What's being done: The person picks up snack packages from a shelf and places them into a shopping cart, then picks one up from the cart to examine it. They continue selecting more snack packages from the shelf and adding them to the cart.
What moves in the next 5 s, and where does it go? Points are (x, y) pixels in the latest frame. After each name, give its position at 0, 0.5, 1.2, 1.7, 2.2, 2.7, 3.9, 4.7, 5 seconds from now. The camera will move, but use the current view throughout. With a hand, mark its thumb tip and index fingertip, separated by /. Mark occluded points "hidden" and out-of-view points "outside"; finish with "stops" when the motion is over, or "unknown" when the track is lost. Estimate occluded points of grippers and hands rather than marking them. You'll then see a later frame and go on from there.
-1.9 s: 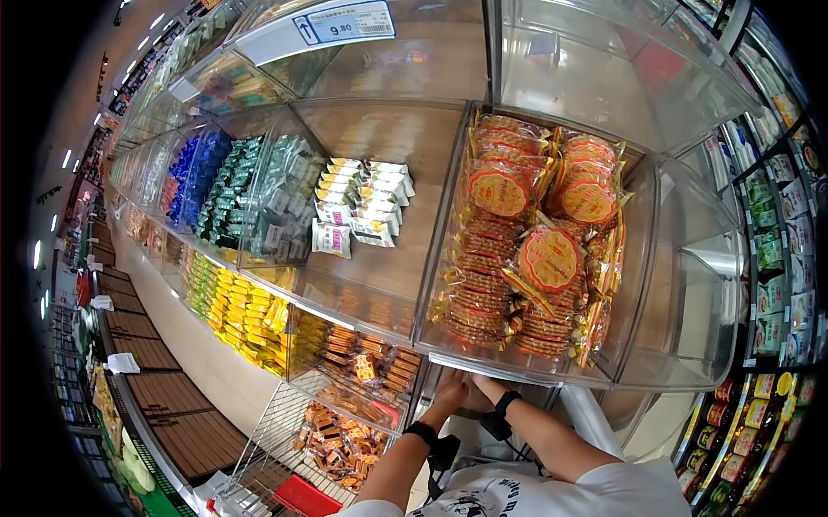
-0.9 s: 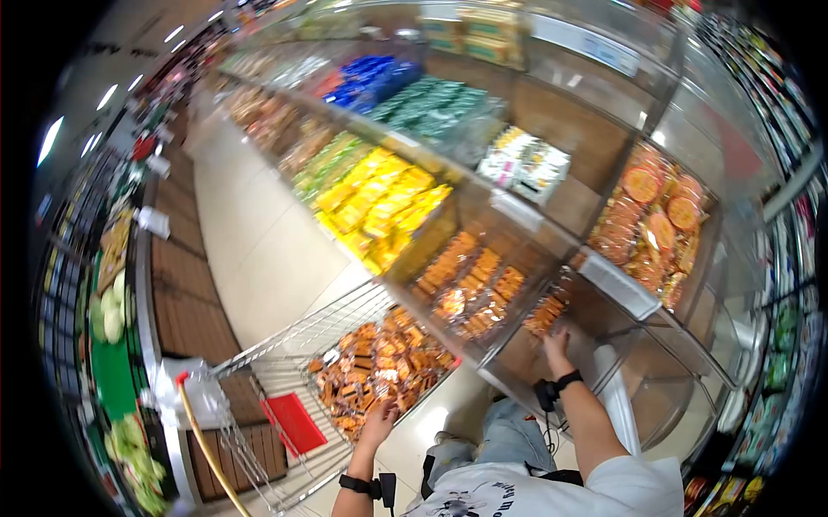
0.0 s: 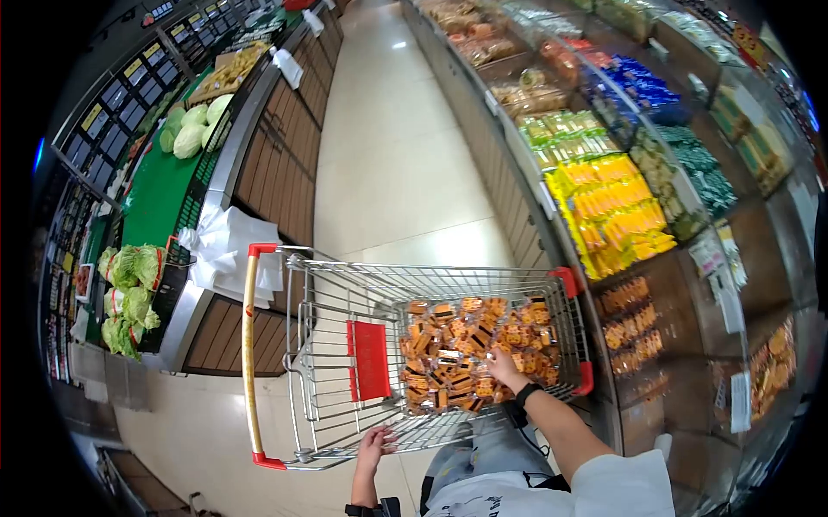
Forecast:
orange snack packet with black stripe: hidden hidden hidden (331, 493) outside outside outside outside outside
left hand: (382, 431)/(387, 427) (386, 418)/(388, 418) (393, 430)/(392, 422) (321, 506)/(332, 495) outside outside outside outside outside
right hand: (488, 362)/(492, 355) (477, 333)/(484, 309) (492, 327)/(496, 331) (343, 484)/(335, 474) outside outside unknown

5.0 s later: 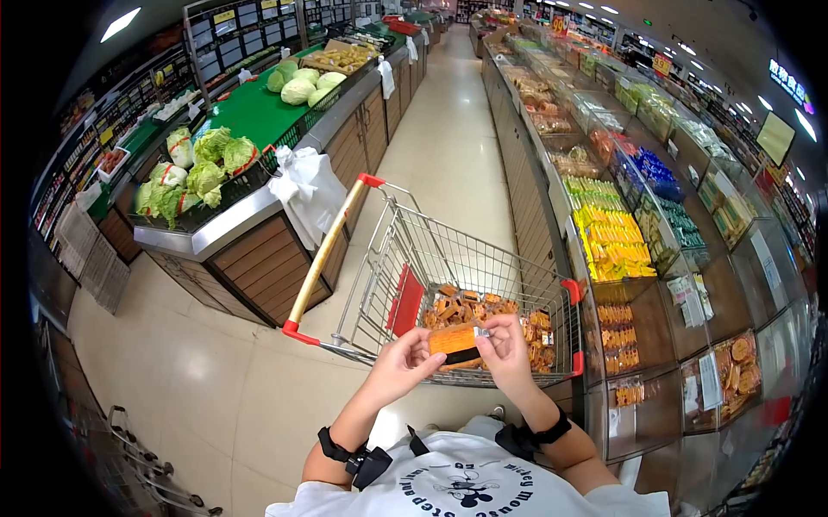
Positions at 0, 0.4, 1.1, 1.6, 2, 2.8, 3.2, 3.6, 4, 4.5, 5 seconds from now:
orange snack packet with black stripe: (455, 344) (486, 338) (586, 346) (642, 397) (629, 396) (629, 394) (628, 400) hidden hidden hidden hidden
orange snack packet with black stripe: hidden hidden hidden hidden hidden hidden hidden hidden hidden (567, 315) (655, 337)
left hand: (442, 359)/(437, 342) (468, 352)/(467, 328) (574, 331)/(576, 335) (593, 336)/(591, 338) (598, 335)/(595, 337) (594, 336)/(590, 340) (546, 336)/(543, 340) (506, 337)/(504, 341) (531, 351)/(520, 349) (565, 309)/(566, 322) (652, 311)/(653, 332)
right hand: (479, 339)/(488, 324) (511, 337)/(519, 323) (593, 353)/(591, 349) (639, 402)/(645, 403) (624, 399)/(632, 402) (626, 390)/(626, 401) (622, 394)/(624, 403) (624, 405)/(625, 404) (609, 398)/(613, 398) (626, 361)/(628, 356) (663, 344)/(658, 340)

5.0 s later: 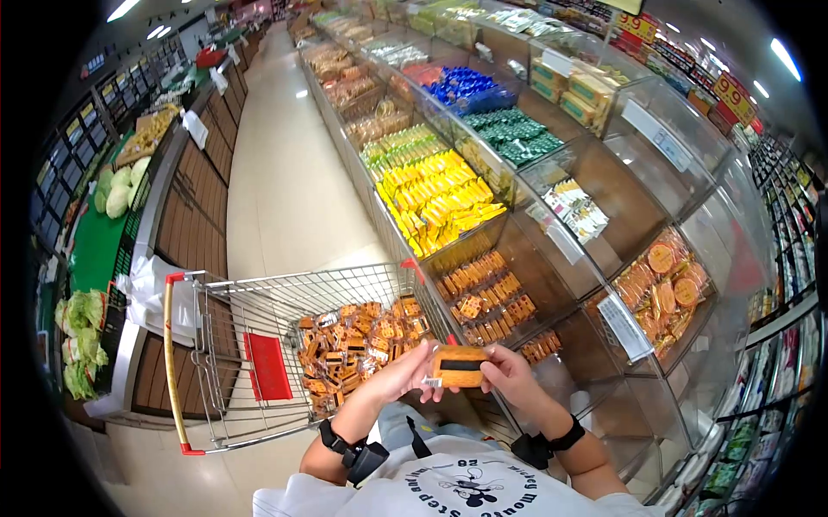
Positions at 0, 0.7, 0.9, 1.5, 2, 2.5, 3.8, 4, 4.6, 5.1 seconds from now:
orange snack packet with black stripe: (458, 366) (544, 417) (540, 423) (498, 336) (506, 373) (517, 385) hidden hidden (520, 360) (518, 365)
left hand: (428, 342)/(454, 359) (581, 404)/(563, 401) (581, 416)/(566, 406) (483, 330)/(496, 320) (493, 370)/(500, 361) (514, 369)/(520, 377) (530, 361)/(527, 355) (532, 360)/(530, 358) (540, 364)/(536, 360) (397, 373)/(405, 368)
right hand: (480, 367)/(474, 359) (514, 444)/(511, 422) (505, 437)/(504, 419) (509, 348)/(520, 320) (510, 386)/(519, 370) (529, 402)/(530, 393) (547, 358)/(538, 364) (534, 369)/(526, 368) (514, 369)/(517, 376) (530, 367)/(540, 369)

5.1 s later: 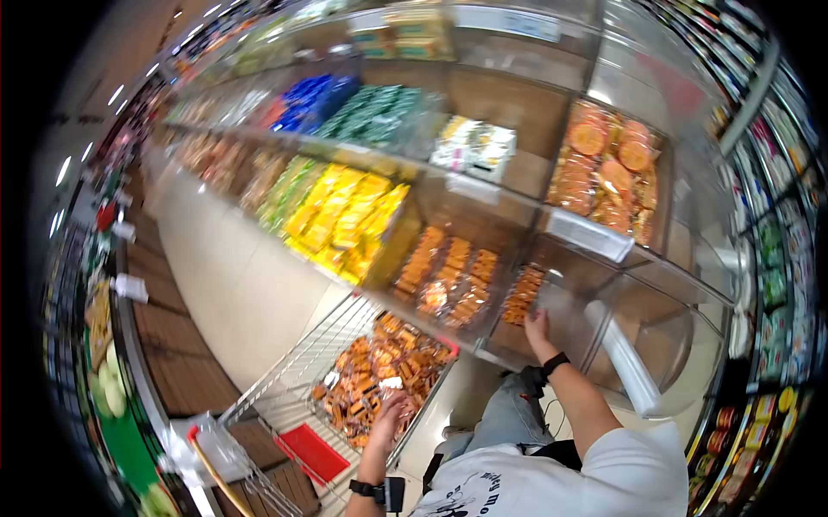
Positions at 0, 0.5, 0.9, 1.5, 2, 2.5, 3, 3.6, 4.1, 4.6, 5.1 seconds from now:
orange snack packet with black stripe: hidden hidden hidden (343, 363) (255, 460) outside outside outside (247, 499) (341, 441) (551, 304)
left hand: (399, 406)/(405, 395) (334, 485)/(336, 479) (337, 456)/(341, 453) (336, 446)/(341, 443) (250, 463)/(251, 459) outside outside outside (246, 514)/(244, 501) (329, 462)/(333, 435) (494, 329)/(497, 320)
right hand: (524, 315)/(535, 311) (398, 369)/(397, 359) (374, 355)/(371, 344) (348, 362)/(345, 359) (265, 457)/(249, 451) outside outside outside outside/(253, 506) (392, 446)/(379, 427) (560, 318)/(563, 304)

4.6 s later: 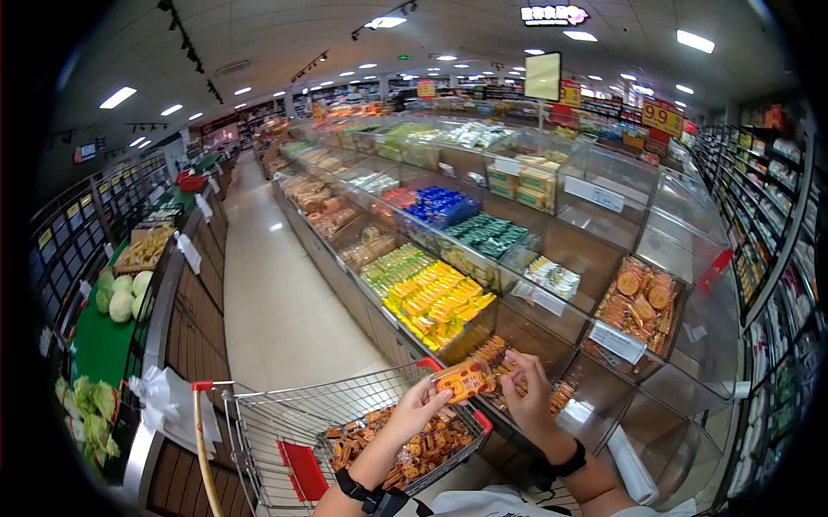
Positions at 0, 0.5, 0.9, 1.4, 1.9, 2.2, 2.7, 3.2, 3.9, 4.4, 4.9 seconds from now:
orange snack packet with black stripe: (463, 380) (584, 380) (558, 415) (545, 414) (540, 415) (538, 416) (541, 419) (541, 419) hidden hidden hidden
left hand: (449, 391)/(453, 380) (542, 389)/(543, 387) (538, 417)/(541, 419) (542, 416)/(541, 417) (535, 423)/(531, 421) (538, 420)/(532, 416) (535, 411)/(538, 410) (368, 473)/(371, 469) (317, 510)/(320, 507) unknown
right hand: (503, 381)/(508, 357) (588, 388)/(592, 381) (560, 420)/(564, 415) (548, 416)/(556, 419) (563, 405)/(557, 411) (552, 416)/(553, 418) (543, 425)/(552, 422) (534, 376)/(535, 363) (356, 438)/(350, 426) unknown

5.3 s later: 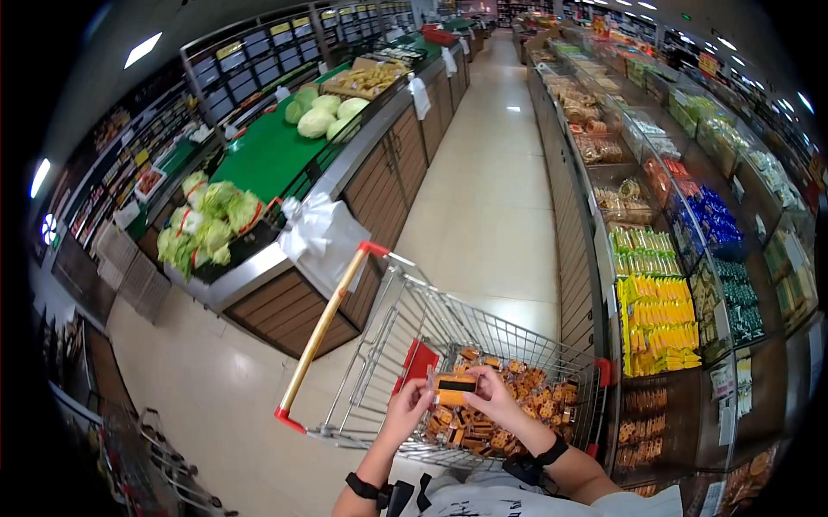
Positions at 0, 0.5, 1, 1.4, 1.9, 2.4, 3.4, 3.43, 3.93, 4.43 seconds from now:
orange snack packet with black stripe: (454, 389) (378, 495) (404, 495) (429, 516) (561, 510) outside (615, 492) stops
left hand: (431, 394)/(431, 386) (354, 486)/(356, 479) (386, 502)/(392, 490) outside/(413, 509) (539, 516)/(549, 500) (627, 511)/(640, 503) (610, 488)/(608, 487) (608, 488)/(606, 487) (622, 490)/(623, 489) (617, 498)/(616, 493)
right hand: (464, 394)/(469, 375) (403, 501)/(403, 488) (425, 508)/(434, 505) outside outside outside (624, 497)/(623, 499) (627, 497)/(625, 498) (602, 492)/(603, 496) (618, 495)/(616, 496)

